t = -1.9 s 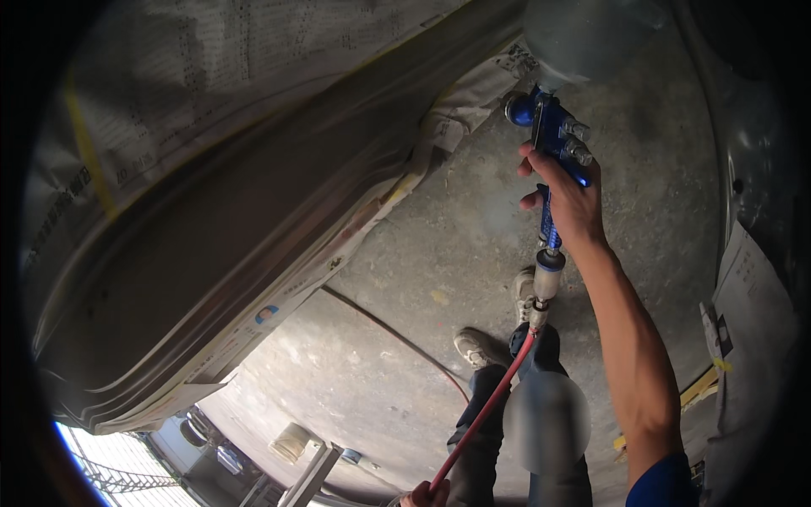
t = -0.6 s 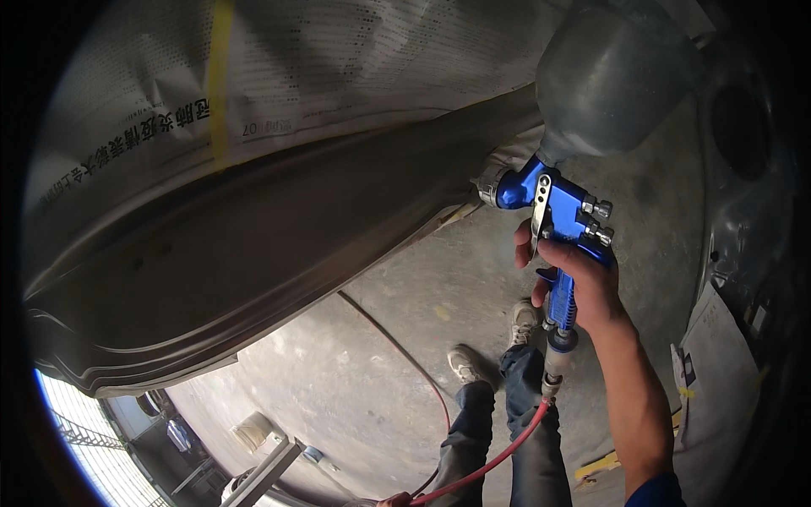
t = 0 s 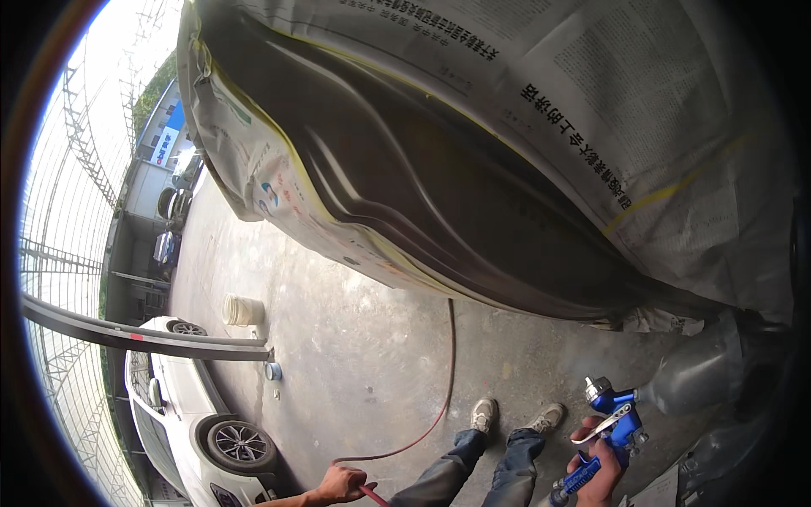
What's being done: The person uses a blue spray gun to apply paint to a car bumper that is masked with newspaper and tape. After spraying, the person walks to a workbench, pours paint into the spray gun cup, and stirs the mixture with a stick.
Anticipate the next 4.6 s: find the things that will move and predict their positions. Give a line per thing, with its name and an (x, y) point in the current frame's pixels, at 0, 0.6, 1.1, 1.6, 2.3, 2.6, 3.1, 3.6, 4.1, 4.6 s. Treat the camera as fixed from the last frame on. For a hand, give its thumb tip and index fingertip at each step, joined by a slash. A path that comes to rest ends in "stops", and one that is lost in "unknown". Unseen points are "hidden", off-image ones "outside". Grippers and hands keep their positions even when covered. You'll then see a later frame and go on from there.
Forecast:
blue spray gun with grey cup: (621, 416) (615, 430) (596, 453) (401, 302) (267, 148) (243, 99) (210, 82) (207, 71) (185, 80) (173, 131)
red air hose: (431, 428) (400, 442) (342, 472) (267, 460) (220, 388) (223, 390) (210, 384) (211, 384) stops
left hand: (376, 488)/(354, 486) (338, 478)/(323, 487) (277, 445)/(277, 465) (289, 386)/(279, 404) (272, 350)/(259, 369) (272, 354)/(258, 372) (259, 347)/(247, 367) (261, 354)/(246, 373) stops
right hand: (603, 435)/(599, 419) (579, 458)/(591, 432) (550, 477)/(555, 448) (370, 357)/(377, 316) (229, 211)/(274, 206) (213, 171)/(257, 172) (187, 124)/(226, 126) (183, 102)/(219, 110) (167, 114)/(207, 125) (162, 173)/(206, 178)

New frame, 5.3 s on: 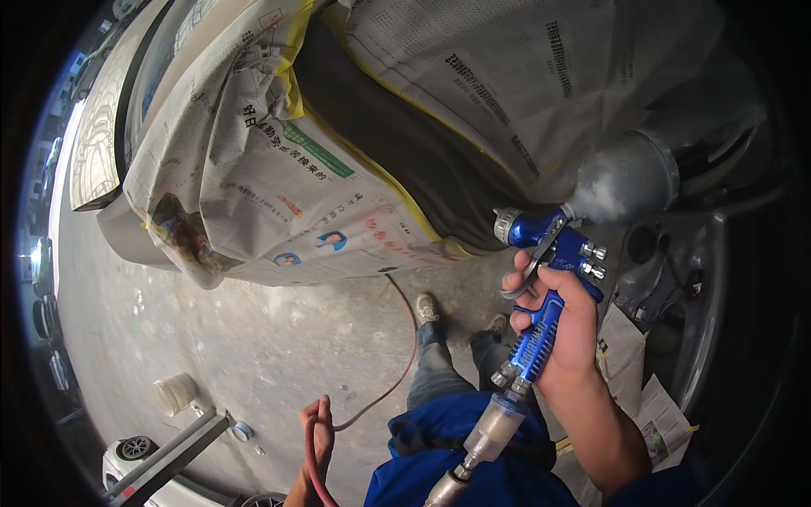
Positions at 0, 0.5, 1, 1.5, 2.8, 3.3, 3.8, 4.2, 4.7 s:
blue spray gun with grey cup: (558, 238) (584, 238) (579, 251) (575, 248) (595, 281) (548, 398) outside outside hidden
red air hose: (312, 459) (394, 486) (439, 448) (435, 430) (451, 399) (405, 480) outside outside outside
round grey spray cup lid: (661, 167) (661, 184) (645, 184) (651, 173) (649, 244) (648, 378) outside hidden hidden
left hand: (324, 397)/(323, 422) (331, 424)/(333, 446) (377, 442)/(375, 459) (393, 429)/(384, 445) (398, 453)/(390, 467) (355, 454)/(344, 460) outside outside outside
right hand: (547, 267)/(528, 259) (572, 258)/(559, 251) (570, 277)/(563, 262) (570, 270)/(557, 266) (587, 291)/(581, 287) (535, 422)/(532, 388) outside outside unknown

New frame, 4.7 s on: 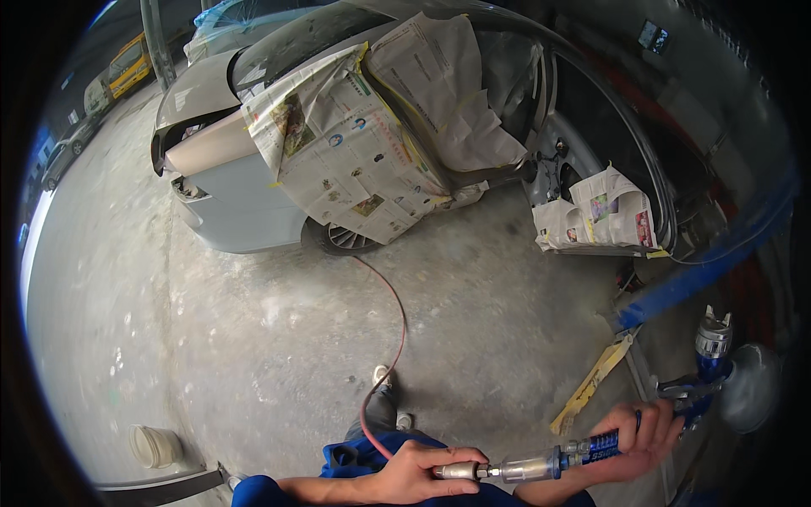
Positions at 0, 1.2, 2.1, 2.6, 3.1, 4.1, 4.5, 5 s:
blue spray gun with grey cup: (703, 387) (437, 370) (335, 332) (252, 310) (181, 288) (108, 224) (108, 181) (128, 137)
red air hose: (393, 361) (312, 359) (240, 141) stops
round grey spray cup lid: (760, 389) (533, 316) (391, 265) (254, 272) (170, 287) (89, 223) (95, 177) (115, 130)
left hand: (466, 487)/(479, 459) (251, 418)/(246, 417) (245, 457)/(242, 455) (209, 438)/(211, 438) (155, 360)/(158, 361) (82, 213)/(83, 206) (93, 167)/(97, 158) (119, 120)/(118, 115)
right hand: (687, 415)/(656, 439) (416, 398)/(422, 413) (323, 354)/(331, 369) (245, 330)/(252, 331) (184, 291)/(183, 279) (111, 226)/(108, 220) (111, 183)/(108, 176) (131, 142)/(130, 133)

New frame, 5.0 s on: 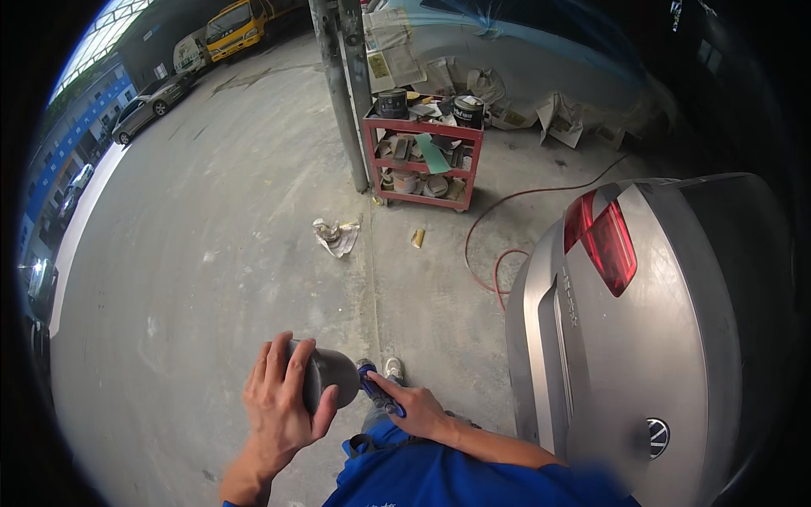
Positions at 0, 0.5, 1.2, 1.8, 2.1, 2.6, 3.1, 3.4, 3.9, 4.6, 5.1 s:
blue spray gun with grey cup: (361, 378) (451, 190) (581, 143) (651, 147) (673, 148) (698, 159) (713, 161) (711, 154) (717, 154) (720, 146) (716, 140)
round grey spray cup lid: (298, 376) (444, 101) (550, 75) (626, 90) (643, 91) (687, 112) (698, 122) (696, 124) (712, 127) stops
left hand: (341, 391)/(309, 342) (442, 141)/(443, 96) (530, 71)/(553, 86) (614, 84)/(626, 98) (632, 84)/(641, 96) (679, 107)/(685, 120) (691, 116)/(695, 125) (692, 118)/(693, 125) (709, 123)/(710, 128) stops
right hand: (393, 411)/(374, 371) (453, 206)/(458, 182) (567, 142)/(571, 140) (644, 144)/(646, 146) (666, 145)/(668, 147) (694, 156)/(696, 158) (710, 159)/(712, 161) (711, 155)/(713, 156) (717, 156)/(719, 157) (718, 144)/(718, 144) (715, 139)/(715, 139)

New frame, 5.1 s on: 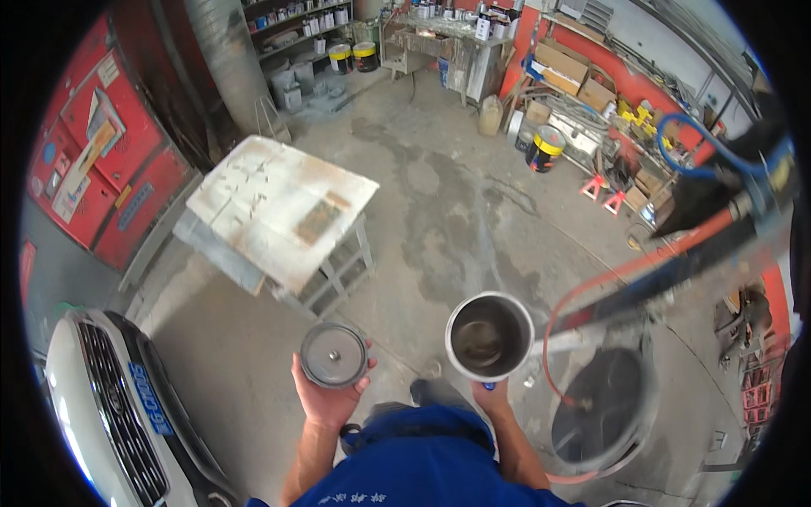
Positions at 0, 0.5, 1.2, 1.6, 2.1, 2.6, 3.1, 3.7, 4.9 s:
blue spray gun with grey cup: (488, 352) (490, 156) (446, 73) (435, 55) (456, 37) (459, 17) (457, 15) (458, 15) (465, 1)
round grey spray cup lid: (335, 355) (372, 125) (398, 50) (410, 24) (417, 18) (423, 15) (435, 21) stops
left hand: (292, 349)/(344, 329) (348, 128)/(374, 128) (387, 43)/(393, 51) (405, 20)/(403, 29) (412, 14)/(414, 24) (416, 17)/(422, 21) (436, 22)/(435, 24) (447, 0)/outside outside
right hand: (465, 373)/(472, 360) (475, 170)/(479, 171) (454, 79)/(455, 72) (440, 59)/(442, 54) (451, 39)/(457, 39) (453, 20)/(460, 19) (449, 17)/(456, 17) (450, 15)/(457, 16) (461, 3)/(467, 2)

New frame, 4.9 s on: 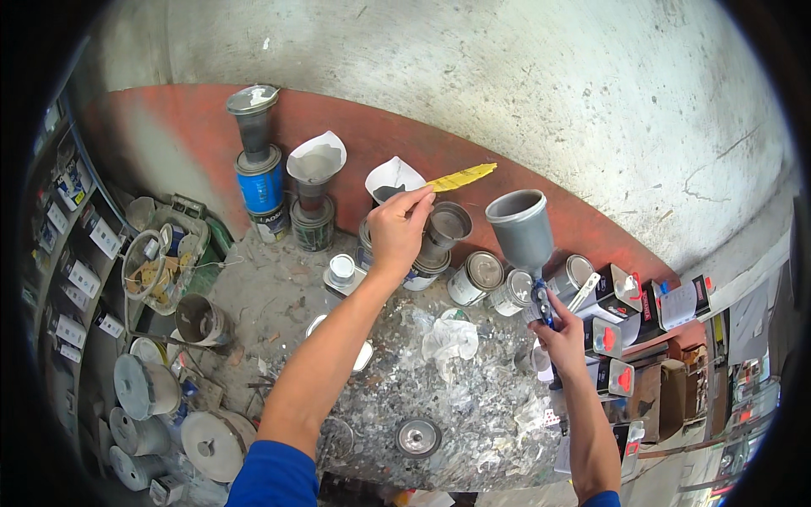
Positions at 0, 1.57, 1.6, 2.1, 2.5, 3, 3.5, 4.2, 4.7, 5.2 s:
blue spray gun with grey cup: (536, 279) (562, 171) (562, 171) (563, 169) (563, 182) (536, 235) (533, 341) (550, 381) (561, 421) (529, 437)
yellow paper cover: (460, 177) (421, 160) (421, 160) (421, 160) (420, 158) (422, 158) (457, 211) (457, 221) stops
left hand: (428, 197)/(429, 187) (397, 189)/(396, 182) (396, 189)/(396, 182) (396, 191)/(394, 182) (392, 190)/(392, 183) (390, 189)/(390, 180) (438, 229)/(437, 222) (435, 246)/(442, 234) (427, 387)/(424, 369) (432, 446)/(410, 410)
right hand: (533, 328)/(544, 293) (599, 218)/(574, 179) (599, 217)/(573, 177) (598, 216)/(573, 177) (590, 231)/(571, 190) (538, 289)/(549, 254) (514, 379)/(523, 375) (529, 420)/(536, 413) (540, 449)/(545, 443) (522, 467)/(532, 453)

